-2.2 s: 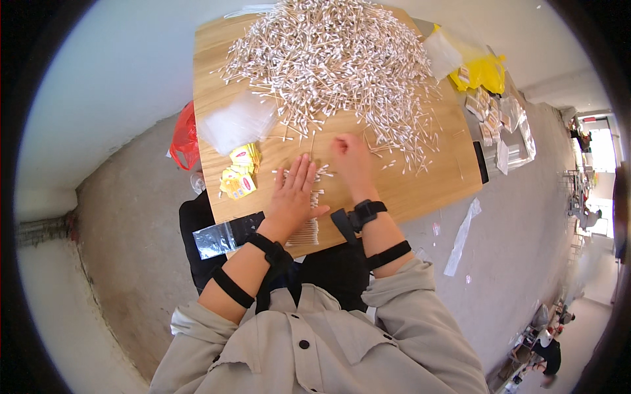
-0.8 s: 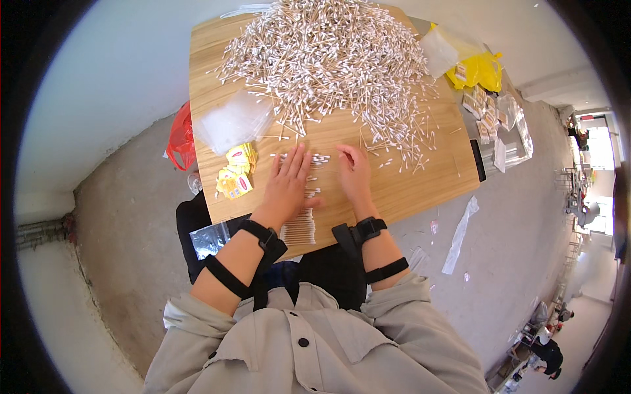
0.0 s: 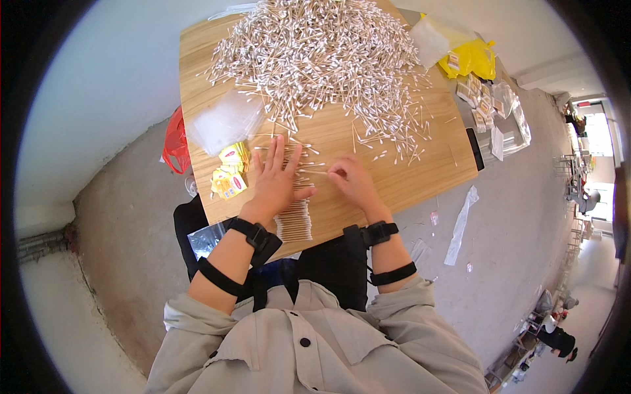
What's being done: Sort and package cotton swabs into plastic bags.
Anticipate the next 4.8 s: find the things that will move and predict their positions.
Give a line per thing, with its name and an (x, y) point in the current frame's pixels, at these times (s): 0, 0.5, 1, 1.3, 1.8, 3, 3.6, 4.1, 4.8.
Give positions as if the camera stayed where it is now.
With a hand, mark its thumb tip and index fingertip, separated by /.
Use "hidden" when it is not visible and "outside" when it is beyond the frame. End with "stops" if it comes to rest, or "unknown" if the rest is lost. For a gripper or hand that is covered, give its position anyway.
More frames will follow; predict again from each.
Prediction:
right hand: (331, 174)/(332, 171) (347, 160)/(350, 155) (348, 162)/(351, 152) (337, 171)/(338, 167) (302, 167)/(305, 161) (348, 139)/(353, 132) (294, 145)/(292, 138) (308, 138)/(306, 134) (305, 153)/(306, 148)

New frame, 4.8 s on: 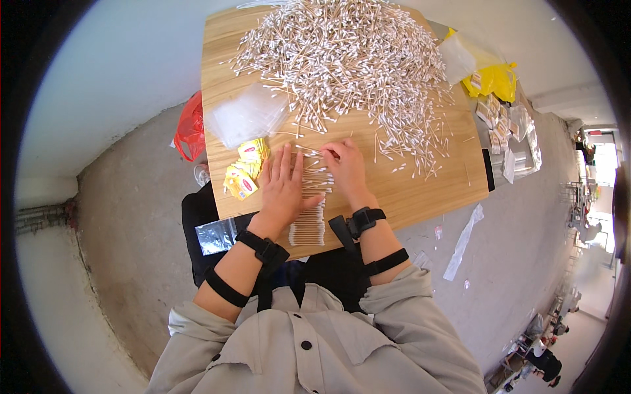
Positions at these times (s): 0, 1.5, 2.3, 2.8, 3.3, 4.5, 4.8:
left hand: (321, 196)/(299, 151) (330, 210)/(307, 159) (331, 217)/(318, 164) (327, 220)/(315, 164) (321, 207)/(299, 158) (325, 211)/(306, 165) (333, 202)/(325, 154)
right hand: (323, 156)/(324, 152) (329, 150)/(325, 145) (342, 157)/(339, 145) (355, 150)/(347, 138) (320, 160)/(317, 155) (323, 168)/(322, 162) (342, 170)/(345, 162)

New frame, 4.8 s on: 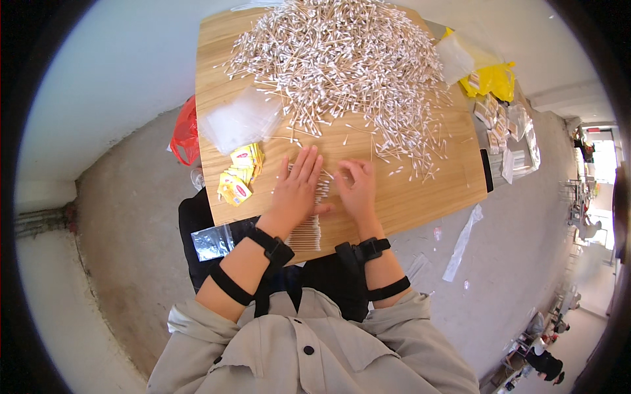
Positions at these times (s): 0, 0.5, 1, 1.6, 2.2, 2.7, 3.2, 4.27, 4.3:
left hand: (329, 206)/(320, 158) (317, 210)/(300, 164) (316, 217)/(303, 165) (326, 214)/(311, 164) (317, 221)/(305, 171) (315, 224)/(302, 173) (310, 222)/(297, 173) (318, 230)/(298, 175) (319, 231)/(299, 176)
right hand: (337, 174)/(340, 165) (321, 165)/(322, 161) (332, 163)/(328, 152) (345, 160)/(336, 151) (340, 160)/(333, 153) (325, 166)/(320, 153) (322, 167)/(318, 152) (342, 159)/(335, 145) (337, 158)/(331, 145)

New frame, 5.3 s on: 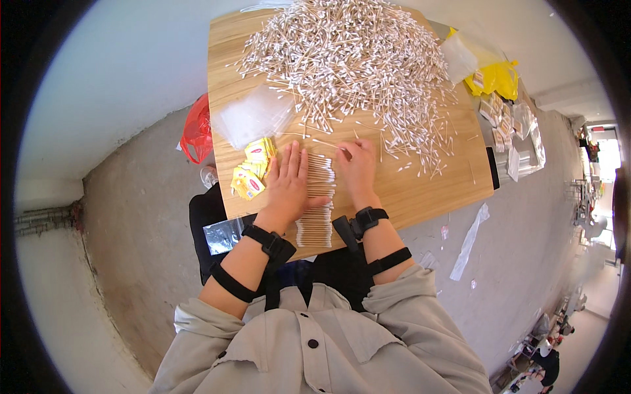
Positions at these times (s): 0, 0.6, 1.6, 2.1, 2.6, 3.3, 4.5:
right hand: (341, 151)/(340, 145) (342, 143)/(332, 133) (334, 186)/(334, 180) (331, 188)/(335, 183) (331, 186)/(336, 180) (349, 154)/(344, 143) (358, 198)/(350, 186)

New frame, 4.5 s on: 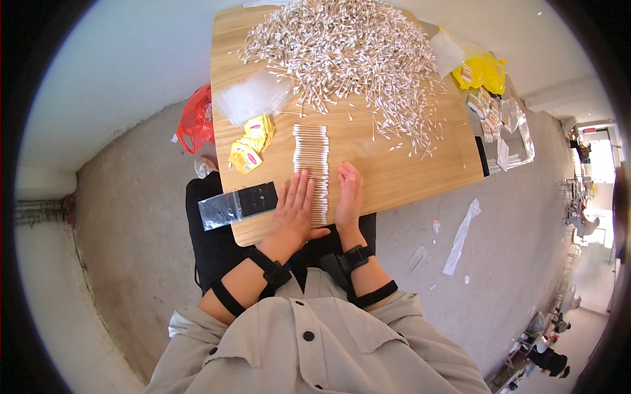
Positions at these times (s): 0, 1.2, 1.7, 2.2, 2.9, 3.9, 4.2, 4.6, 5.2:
left hand: (327, 233)/(308, 179) (328, 227)/(309, 171) (320, 234)/(297, 178) (319, 241)/(301, 185) (325, 216)/(305, 173) (329, 221)/(310, 167) (328, 223)/(313, 165) (325, 219)/(301, 161) (318, 213)/(287, 155)
right hand: (352, 175)/(344, 165) (333, 169)/(336, 165) (337, 177)/(337, 172) (328, 186)/(330, 174) (357, 181)/(348, 169) (355, 163)/(344, 153) (353, 162)/(343, 151) (349, 161)/(342, 148) (355, 170)/(349, 158)

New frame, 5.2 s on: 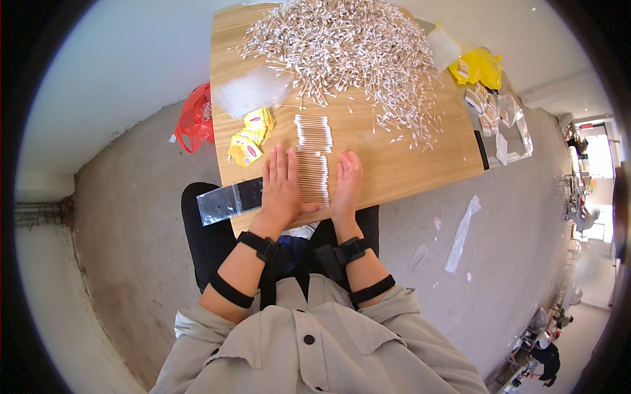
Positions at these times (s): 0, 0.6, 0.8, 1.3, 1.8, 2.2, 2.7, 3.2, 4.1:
row of aligned cotton swabs: (314, 162) (314, 160) (314, 160) (314, 161) (312, 163) (310, 161) (309, 160) (310, 147) (310, 147)
small bunch of cotton swabs: hidden hidden hidden hidden hidden hidden hidden (313, 198) (291, 198)
left hand: (321, 207)/(289, 149) (327, 207)/(292, 149) (323, 233)/(300, 170) (325, 241)/(312, 184) (324, 241)/(314, 185) (321, 238)/(307, 184) (318, 237)/(305, 188) (321, 235)/(305, 187) (296, 224)/(282, 184)
right hand: (357, 163)/(351, 152) (353, 142)/(344, 131) (359, 167)/(353, 154) (345, 179)/(338, 166) (337, 177)/(331, 165) (350, 181)/(342, 169) (336, 183)/(327, 170) (319, 183)/(337, 162) (300, 184)/(298, 170)

